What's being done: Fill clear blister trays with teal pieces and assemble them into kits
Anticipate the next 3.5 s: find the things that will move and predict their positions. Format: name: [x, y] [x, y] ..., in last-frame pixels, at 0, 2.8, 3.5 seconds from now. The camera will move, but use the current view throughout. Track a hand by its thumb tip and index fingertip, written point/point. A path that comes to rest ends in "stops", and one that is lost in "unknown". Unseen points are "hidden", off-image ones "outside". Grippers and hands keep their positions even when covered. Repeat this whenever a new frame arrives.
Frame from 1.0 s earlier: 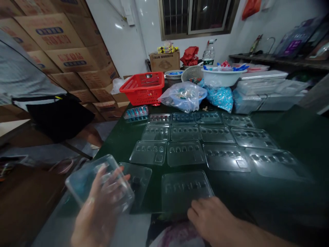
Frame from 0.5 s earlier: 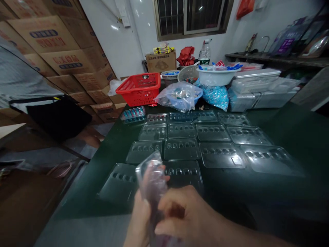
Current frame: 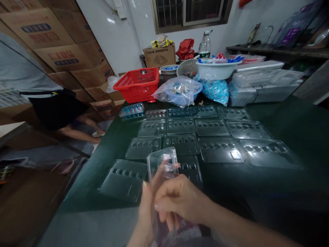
stack of clear blister trays: [164, 182] [203, 181] [208, 182]
left hand: [146, 179]/[164, 166] [187, 167]/[201, 157] [192, 164]/[209, 158]
right hand: [157, 206]/[161, 216] [198, 218]/[197, 211] [205, 193]/[204, 200]

